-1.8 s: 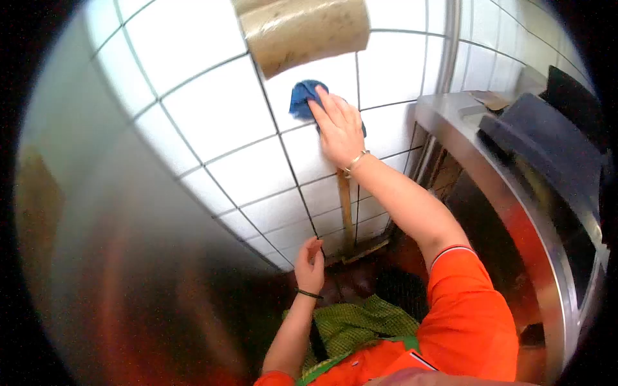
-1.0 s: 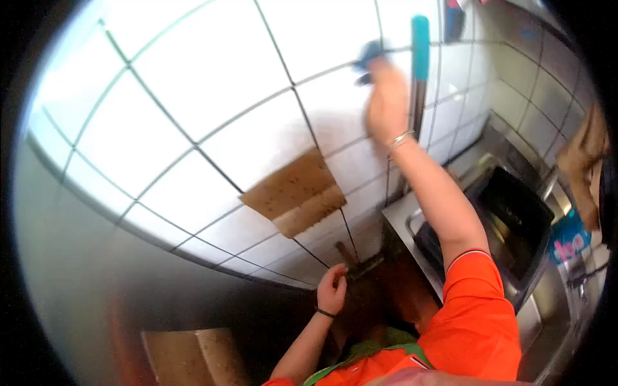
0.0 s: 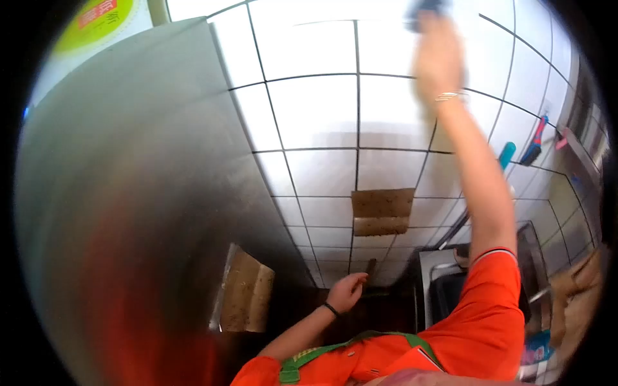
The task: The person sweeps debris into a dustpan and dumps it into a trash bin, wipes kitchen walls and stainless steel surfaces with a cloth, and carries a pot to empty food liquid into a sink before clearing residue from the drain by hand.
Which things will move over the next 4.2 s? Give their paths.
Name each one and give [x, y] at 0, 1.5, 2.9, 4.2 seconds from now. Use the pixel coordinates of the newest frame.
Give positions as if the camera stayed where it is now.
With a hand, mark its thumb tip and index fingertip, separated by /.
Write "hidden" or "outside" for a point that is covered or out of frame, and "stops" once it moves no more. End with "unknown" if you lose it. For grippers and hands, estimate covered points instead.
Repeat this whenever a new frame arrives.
blue cleaning cloth: [425, 14] outside [536, 195] [487, 219]
left hand: [362, 287]/[367, 275] [407, 251]/[407, 242] [457, 175]/[460, 145] [455, 169]/[455, 144]
right hand: [418, 43]/[414, 26] [523, 9]/outside [541, 185]/[543, 185] [493, 214]/[492, 217]

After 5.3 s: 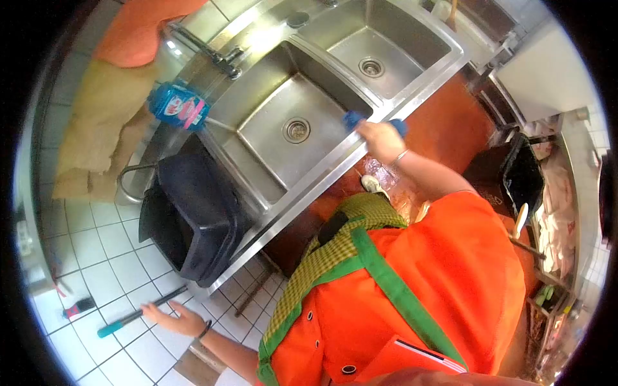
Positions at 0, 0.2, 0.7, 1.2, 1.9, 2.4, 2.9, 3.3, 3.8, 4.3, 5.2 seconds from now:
blue cleaning cloth: [372, 124] [420, 68] [458, 33] outside [489, 76] [565, 134] [579, 180] [577, 232] [426, 366] [235, 369] outside
long-handled dustpan and broom set: [517, 241] [517, 241] [517, 241] [517, 241] [517, 241] [517, 241] [517, 241] [571, 283] outside outside hidden
left hand: [166, 304]/[147, 303] [206, 209]/[183, 200] [317, 62]/[302, 42] [408, 36]/[391, 23] [528, 134]/[523, 125] [596, 181]/[597, 190] [591, 237]/[590, 246] [571, 288]/[566, 296] outside outside unknown
right hand: [371, 139]/[361, 131] [428, 82]/[423, 69] [448, 25]/[457, 21] outside [500, 69]/[494, 71] [569, 125]/[570, 132] [585, 176]/[585, 182] [584, 230]/[582, 236] [435, 369]/[429, 375] [247, 369]/[238, 372] outside

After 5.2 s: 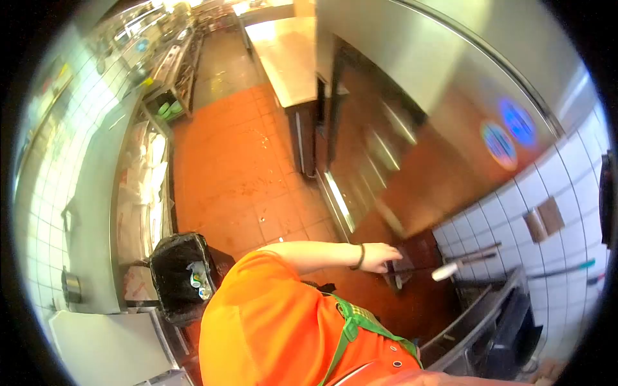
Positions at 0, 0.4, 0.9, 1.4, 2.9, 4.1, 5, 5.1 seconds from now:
blue cleaning cloth: [369, 275] [275, 145] [272, 70] [249, 42] outside hidden hidden hidden
left hand: [384, 272]/[402, 257] [236, 150]/[241, 139] [203, 107]/[203, 104] [194, 84]/[194, 84] [211, 5]/[211, 6] [199, 4]/[199, 3] [206, 4]/[209, 3] [206, 4]/[208, 4]
right hand: [410, 350]/[414, 348] [300, 135]/[297, 132] [269, 72]/[281, 66] [248, 44]/[256, 38] [227, 2]/[227, 1] outside outside outside

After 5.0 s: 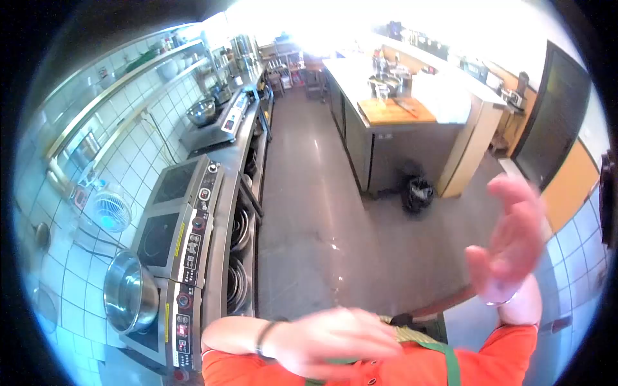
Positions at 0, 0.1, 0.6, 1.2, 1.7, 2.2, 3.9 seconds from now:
left hand: [356, 379]/[385, 362] outside outside [301, 308]/[305, 304] [298, 331]/[300, 328] [317, 328]/[320, 327] [208, 309]/[210, 306]
right hand: [469, 251]/[504, 201] [438, 265]/[437, 235] [387, 345]/[363, 339] [227, 370]/[230, 366] outside outside [119, 325]/[125, 328]

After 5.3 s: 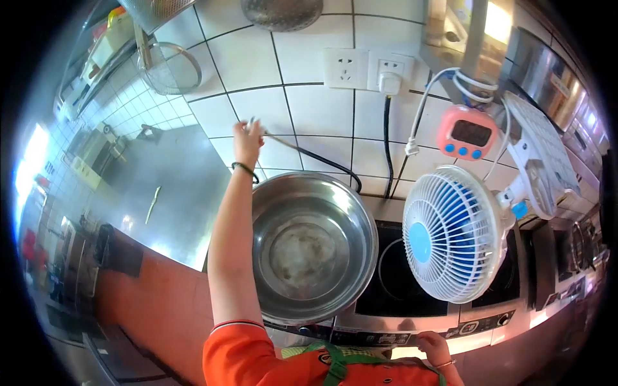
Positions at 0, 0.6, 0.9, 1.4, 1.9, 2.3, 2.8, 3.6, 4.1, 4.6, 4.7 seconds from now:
white plug with black cord: [389, 83] [393, 75] [403, 109] hidden hidden hidden hidden hidden hidden hidden hidden
white plug with yellow cord: hidden hidden hidden hidden [580, 157] [580, 157] [580, 157] hidden hidden [547, 212] [524, 223]
left hand: [258, 122]/[250, 123] [404, 91]/[384, 76] [411, 125]/[402, 109] [400, 219]/[398, 222] outside unknown
right hand: [421, 341]/[419, 339] [424, 355]/[423, 350] [424, 359]/[424, 354] [432, 364]/[434, 357] outside outside outside [537, 353]/[537, 350] [542, 346]/[541, 342] [547, 355]/[547, 352] [541, 359]/[541, 357]

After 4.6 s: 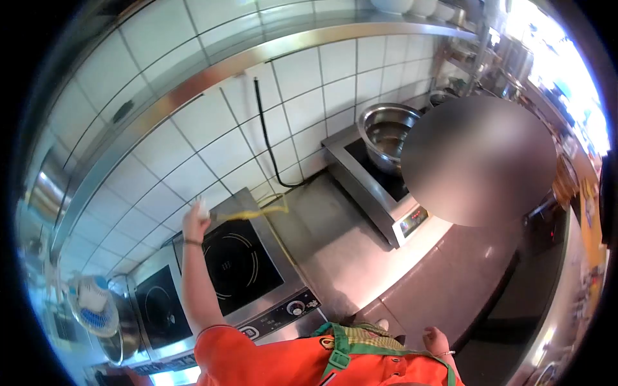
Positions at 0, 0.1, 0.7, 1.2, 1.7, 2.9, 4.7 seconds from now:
white plug with yellow cord: [202, 208] [206, 231] [232, 287] hidden hidden hidden hidden
left hand: [197, 205]/[201, 204] [200, 228]/[203, 227] [351, 278]/[356, 267] outside unknown
right hand: [425, 337]/[427, 330] [414, 346]/[416, 339] outside outside outside unknown

